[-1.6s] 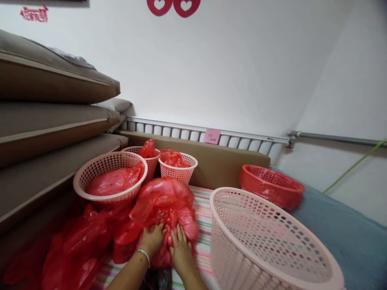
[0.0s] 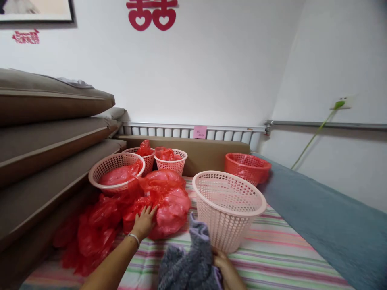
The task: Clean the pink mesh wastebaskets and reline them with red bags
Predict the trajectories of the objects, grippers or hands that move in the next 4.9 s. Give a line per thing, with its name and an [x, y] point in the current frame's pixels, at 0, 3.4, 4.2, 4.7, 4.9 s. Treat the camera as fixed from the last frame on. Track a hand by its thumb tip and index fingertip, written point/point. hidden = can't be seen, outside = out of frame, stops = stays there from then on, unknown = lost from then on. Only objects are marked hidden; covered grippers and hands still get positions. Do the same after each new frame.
large pink mesh wastebasket: [227, 209] [213, 247] [218, 246] [218, 241] [218, 241]
gray cloth with purple trim: [189, 263] [278, 262] [264, 222] [237, 203] [230, 197]
right hand: [207, 258]/[196, 249] [281, 270]/[281, 265] [266, 220]/[266, 222] [240, 197]/[243, 199] [233, 190]/[236, 192]

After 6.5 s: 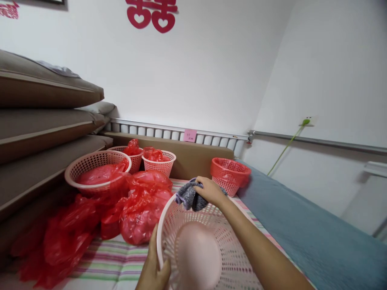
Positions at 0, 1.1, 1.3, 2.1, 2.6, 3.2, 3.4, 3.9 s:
large pink mesh wastebasket: [206, 246] [216, 248] [217, 249] [208, 250] [193, 247] [204, 260] [203, 259] [206, 263]
gray cloth with purple trim: [193, 195] [177, 211] [179, 207] [203, 204] [206, 205] [188, 216] [185, 213] [197, 212]
left hand: [166, 252]/[158, 221] [176, 263]/[164, 231] [177, 267]/[168, 236] [175, 240]/[178, 210] [162, 230]/[175, 202] [178, 228]/[193, 209] [176, 230]/[185, 207] [168, 260]/[175, 221]
right hand: [194, 186]/[195, 187] [176, 205]/[175, 204] [180, 201]/[179, 200] [207, 193]/[208, 195] [215, 195]/[216, 198] [190, 201]/[193, 204] [186, 199]/[189, 203] [198, 197]/[201, 202]

